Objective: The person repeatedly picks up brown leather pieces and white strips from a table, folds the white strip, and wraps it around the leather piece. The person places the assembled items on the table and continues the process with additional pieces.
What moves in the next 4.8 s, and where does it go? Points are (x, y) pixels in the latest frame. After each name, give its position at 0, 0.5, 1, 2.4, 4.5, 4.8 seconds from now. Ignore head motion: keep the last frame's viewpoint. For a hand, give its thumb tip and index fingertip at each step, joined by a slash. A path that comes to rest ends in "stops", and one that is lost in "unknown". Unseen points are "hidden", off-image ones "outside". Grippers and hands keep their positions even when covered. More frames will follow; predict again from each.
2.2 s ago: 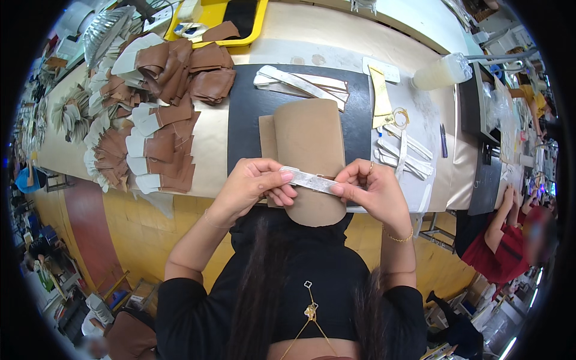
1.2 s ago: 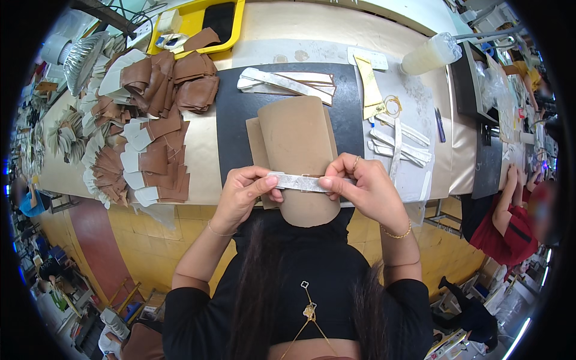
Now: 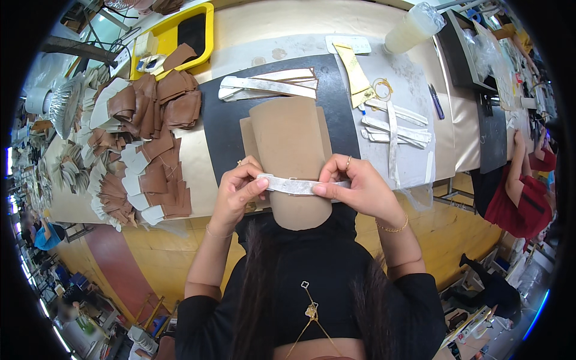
white strip: (306, 187) (305, 191) (298, 192) (297, 187) (303, 198) (310, 91)
brown leather strip with white tab: (303, 179) (302, 184) (298, 184) (296, 180) (305, 207) hidden
left hand: (265, 180)/(267, 185) (251, 190)/(256, 193) (255, 188)/(260, 192) (253, 188)/(259, 192) (272, 200)/(267, 194) (263, 104)/(259, 104)
right hand: (316, 188)/(325, 184) (329, 188)/(333, 184) (322, 181)/(326, 182) (335, 195)/(341, 161) (320, 205)/(336, 168) (396, 152)/(397, 131)

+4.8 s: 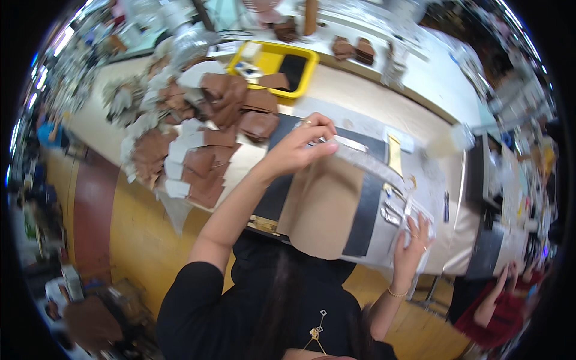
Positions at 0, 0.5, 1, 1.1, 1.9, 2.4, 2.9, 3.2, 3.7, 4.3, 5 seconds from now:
white strip: (364, 161) (331, 145) stops
white strip: (405, 218) (411, 211) (412, 210) (412, 213) (410, 219) (414, 207) (421, 223) (367, 229) (322, 224) (320, 224) (327, 226)
brown leather strip with white tab: hidden hidden hidden hidden (156, 135) (140, 137) (350, 253) (335, 229) (318, 234) (318, 235) (330, 225)
left hand: (332, 154)/(327, 153) (222, 112)/(220, 106) (150, 119)/(151, 116) (151, 119)/(151, 117) (143, 118)/(142, 118) (111, 124)/(109, 123) (298, 214)/(300, 206) (299, 208)/(306, 213) (292, 199)/(306, 221) (302, 222)/(306, 225) (300, 221)/(302, 226)
right hand: (401, 235)/(408, 219) (409, 211)/(416, 212) (412, 211)/(415, 215) (413, 213)/(417, 217) (410, 220)/(412, 224) (413, 208)/(412, 208) (424, 222)/(421, 216) (375, 232)/(373, 229) (326, 223)/(332, 228) (326, 225)/(332, 228) (334, 229)/(340, 229)

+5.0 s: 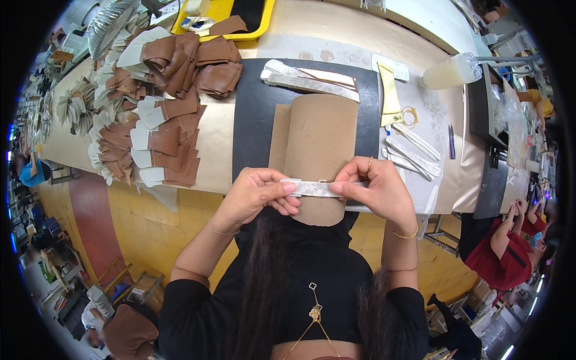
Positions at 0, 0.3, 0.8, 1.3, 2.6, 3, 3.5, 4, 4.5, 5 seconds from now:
white strip: (322, 189) (322, 189) (315, 189) (323, 190) (311, 194) (313, 193) (326, 180) (337, 175) (308, 182) (309, 182)
brown leather strip with white tab: (326, 181) (326, 181) (321, 182) (331, 181) (311, 202) (313, 200) (336, 173) (326, 179) (316, 184) (306, 189)
left hand: (290, 183)/(293, 188) (291, 182)/(294, 188) (291, 184)/(289, 188) (276, 182)/(277, 186) (272, 184)/(274, 185) (274, 182)/(276, 184) (274, 179)/(276, 184) (275, 178)/(274, 183) (267, 178)/(266, 183) (271, 181)/(265, 185)
right hand: (332, 186)/(339, 185) (333, 186)/(341, 185) (329, 187)/(346, 186) (351, 192)/(360, 187) (342, 174)/(341, 174) (348, 177)/(341, 173) (298, 220)/(285, 194) (312, 207)/(307, 187) (320, 203)/(324, 183) (322, 196)/(337, 177)

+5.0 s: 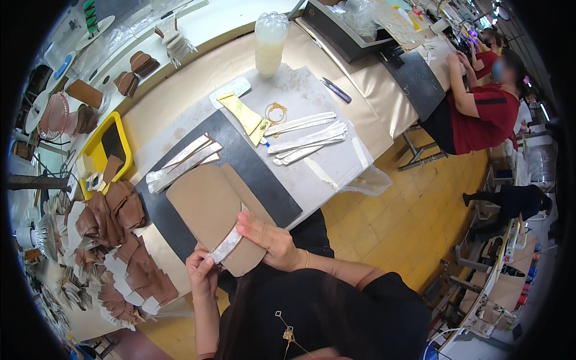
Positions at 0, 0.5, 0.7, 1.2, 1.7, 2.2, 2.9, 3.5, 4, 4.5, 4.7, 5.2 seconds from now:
white strip: (230, 241) (241, 241) (242, 236) (215, 229) (181, 163) stops
brown leather strip with white tab: (235, 246) (245, 246) (247, 242) (218, 219) hidden hidden hidden hidden hidden hidden hidden hidden
white strip: hidden hidden hidden hidden hidden hidden hidden (312, 152) (329, 160) (252, 199) (233, 239) (226, 247)
brown leather strip with white tab: hidden hidden hidden hidden hidden hidden (100, 297) (103, 333) (251, 245) (236, 232) (237, 246) (230, 253)
left hand: (209, 259)/(211, 263) (213, 257)/(217, 260) (211, 256)/(216, 259) (186, 248)/(189, 236) (153, 179)/(151, 187) (110, 270)/(111, 268) (94, 295)/(93, 298) (82, 341)/(82, 342) (207, 256)/(202, 247) (204, 254)/(210, 246) (209, 252)/(216, 245) (187, 249)/(218, 246)
right hand: (251, 241)/(239, 224) (252, 233)/(250, 203) (252, 231)/(250, 201) (287, 228)/(275, 186) (305, 144)/(301, 135) (309, 138)/(309, 135) (305, 147)/(300, 144) (316, 154)/(311, 151) (315, 149)/(318, 144) (259, 196)/(259, 191) (233, 234)/(240, 229) (227, 242)/(237, 238)

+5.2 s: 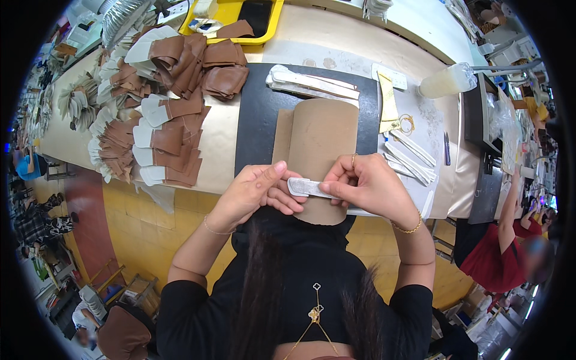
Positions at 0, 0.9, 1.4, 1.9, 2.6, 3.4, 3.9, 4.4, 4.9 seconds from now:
white strip: (317, 188) (327, 191) (325, 191) (323, 191) (320, 190) (308, 190) (303, 184) (338, 174) (312, 183)
brown leather strip with white tab: (311, 195) (327, 182) (328, 182) (326, 182) (319, 183) (309, 198) (305, 176) (346, 167) (314, 191)
left hand: (278, 159)/(298, 180) (293, 182)/(296, 184) (291, 184)/(294, 185) (291, 184)/(291, 183) (272, 176)/(273, 175) (271, 175)/(274, 174) (275, 178)/(277, 176) stops
right hand: (326, 185)/(333, 189) (337, 195)/(339, 186) (337, 190)/(342, 185) (336, 188)/(352, 176) (353, 185)/(355, 188) (336, 181)/(341, 177) (322, 233)/(334, 185) (321, 202)/(315, 179) (319, 191)/(344, 166)

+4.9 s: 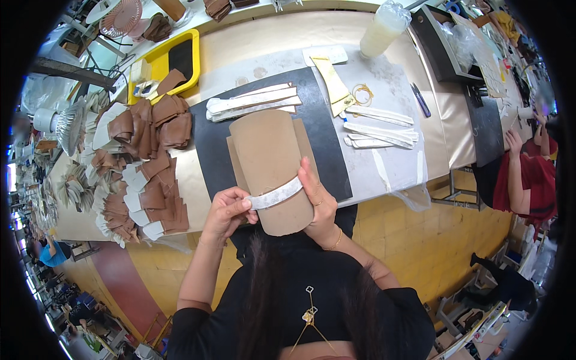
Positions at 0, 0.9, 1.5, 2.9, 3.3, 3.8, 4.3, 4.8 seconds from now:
white strip: (280, 194) (278, 200) (250, 101) stops
brown leather strip with white tab: (283, 202) (284, 190) hidden hidden hidden hidden hidden hidden
white strip: hidden hidden hidden (374, 111) (373, 110) (367, 117) (364, 118) (346, 129)
brown leather strip with white tab: hidden hidden hidden hidden (110, 190) (194, 204) (279, 185) (280, 182)
left hand: (246, 200)/(248, 200) (241, 196)/(240, 192) (215, 107)/(213, 102) (104, 191)/(102, 189) (99, 198)/(98, 202) (131, 254)/(121, 233) (240, 196)/(240, 187) (239, 192)/(240, 193)
right hand: (287, 200)/(298, 169) (310, 216)/(330, 162) (364, 132)/(364, 124) (380, 118)/(378, 111) (379, 118)/(377, 111) (373, 125)/(370, 114) (373, 132)/(369, 121) (356, 139)/(351, 127)

